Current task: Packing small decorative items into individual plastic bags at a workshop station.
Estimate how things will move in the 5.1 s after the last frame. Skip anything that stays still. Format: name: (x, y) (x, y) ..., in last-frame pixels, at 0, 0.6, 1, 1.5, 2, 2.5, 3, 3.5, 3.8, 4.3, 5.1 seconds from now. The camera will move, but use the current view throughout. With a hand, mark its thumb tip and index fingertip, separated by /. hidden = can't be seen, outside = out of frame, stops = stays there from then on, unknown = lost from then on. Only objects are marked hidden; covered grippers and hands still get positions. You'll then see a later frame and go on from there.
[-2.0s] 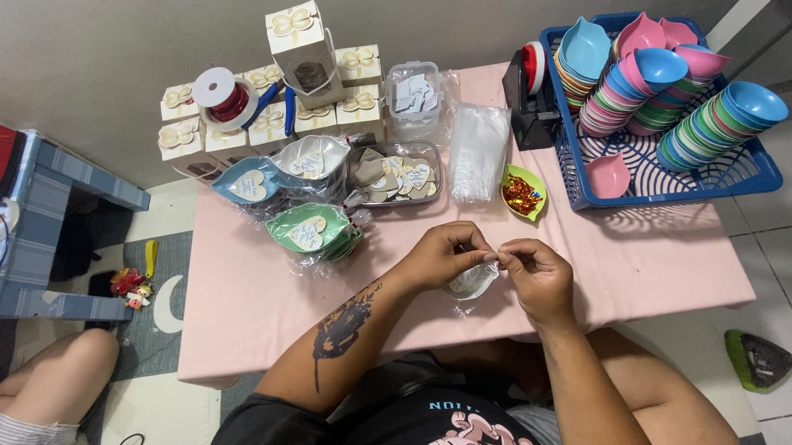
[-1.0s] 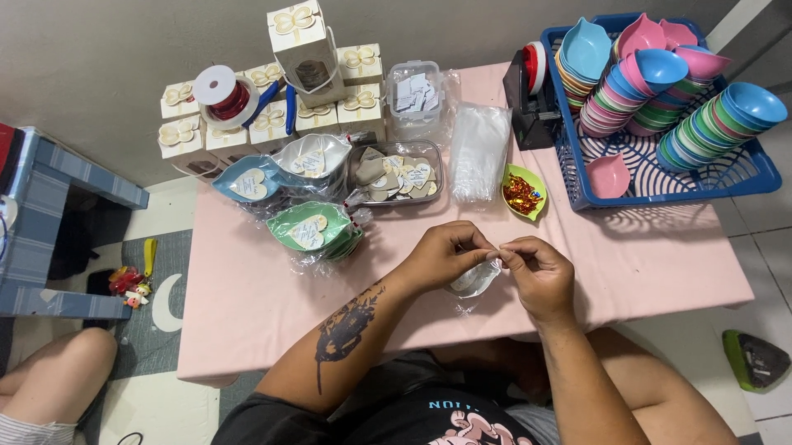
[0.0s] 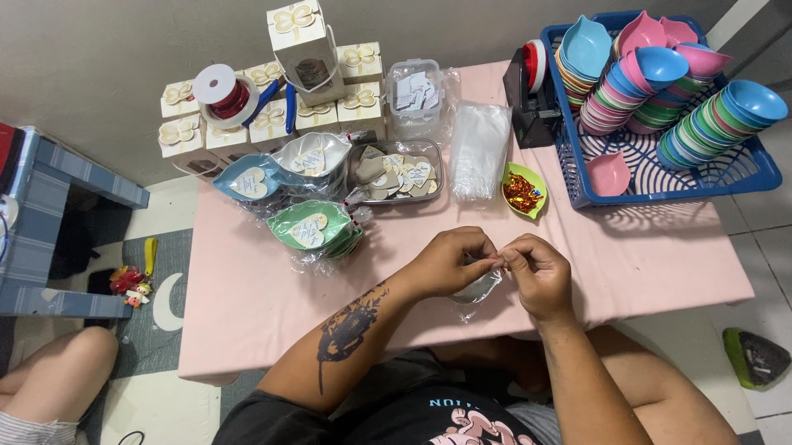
white leaf-shaped dish in clear bag: (476, 284) (469, 279) (458, 283) (462, 285) (466, 282) (469, 279) (470, 279) (473, 279) (473, 277) (472, 277) (487, 271)
left hand: (495, 267)/(493, 264) (492, 256)/(489, 255) (487, 262)/(485, 262) (487, 266)/(482, 265) (484, 260)/(485, 257) (488, 255)/(488, 251) (489, 252)/(487, 251) (491, 245)/(490, 247) (491, 251)/(489, 249) (491, 251)/(489, 247) (496, 252)/(501, 247)
right hand: (506, 246)/(502, 259) (502, 252)/(504, 249) (487, 267)/(490, 261) (486, 264)/(488, 254) (488, 254)/(493, 252) (487, 254)/(498, 256) (493, 254)/(500, 255) (498, 254)/(506, 254) (497, 253)/(506, 254) (496, 255)/(508, 258) (506, 247)/(517, 252)

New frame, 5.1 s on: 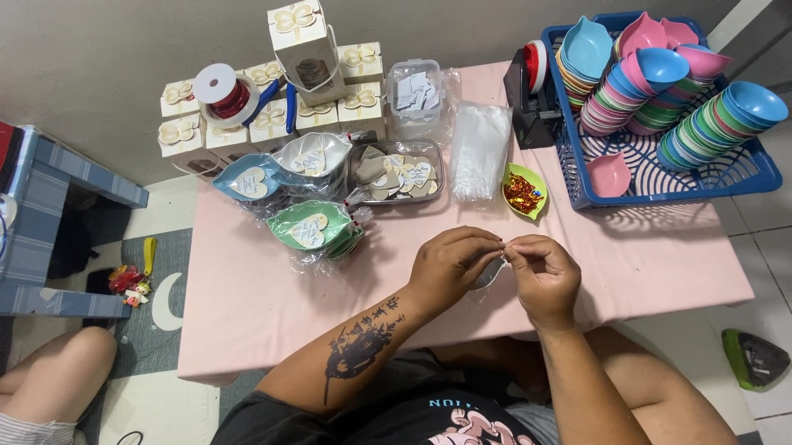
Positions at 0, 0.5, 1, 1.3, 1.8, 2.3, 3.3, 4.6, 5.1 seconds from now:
white leaf-shaped dish in clear bag: (486, 271) (482, 275) (479, 286) (481, 287) (491, 292) (497, 302) (501, 310) (488, 264) (500, 259)
red metallic twist tie: (505, 248) (501, 251) (495, 257) (499, 253) (495, 251) (494, 262) (497, 267) (513, 259) (526, 254)
left hand: (496, 252)/(500, 247) (495, 255)/(497, 248) (492, 265)/(494, 257) (496, 263)/(497, 255) (492, 257)/(492, 249) (496, 268)/(494, 258) (494, 274)/(494, 264) (495, 265)/(498, 240) (508, 294)/(507, 237)
right hand: (506, 247)/(517, 252) (503, 249)/(513, 256) (492, 254)/(503, 257) (504, 252)/(508, 247) (497, 254)/(496, 250) (499, 259)/(496, 256) (498, 265)/(496, 263) (516, 239)/(515, 240) (534, 234)/(534, 240)

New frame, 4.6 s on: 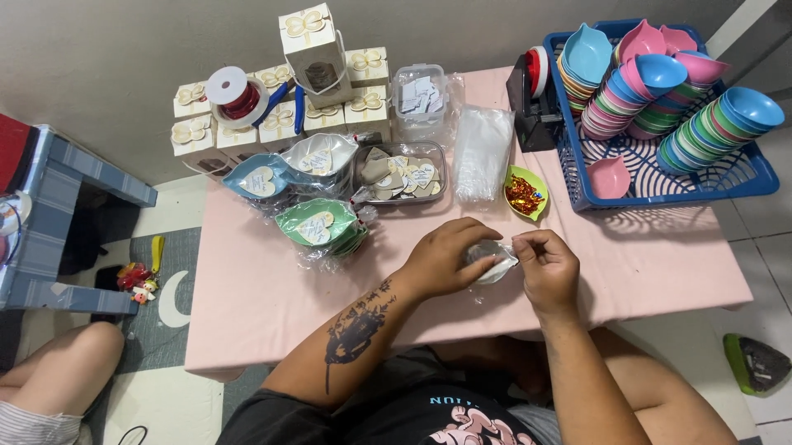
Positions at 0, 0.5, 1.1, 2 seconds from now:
white leaf-shaped dish in clear bag: (490, 262) (502, 258) (384, 239) (317, 151)
left hand: (497, 263)/(499, 239) (509, 291)/(509, 235) (397, 259)/(392, 220) (337, 175)/(322, 147)
right hand: (518, 238)/(517, 239) (536, 234)/(535, 239) (539, 241)/(531, 226) (517, 250)/(512, 242)

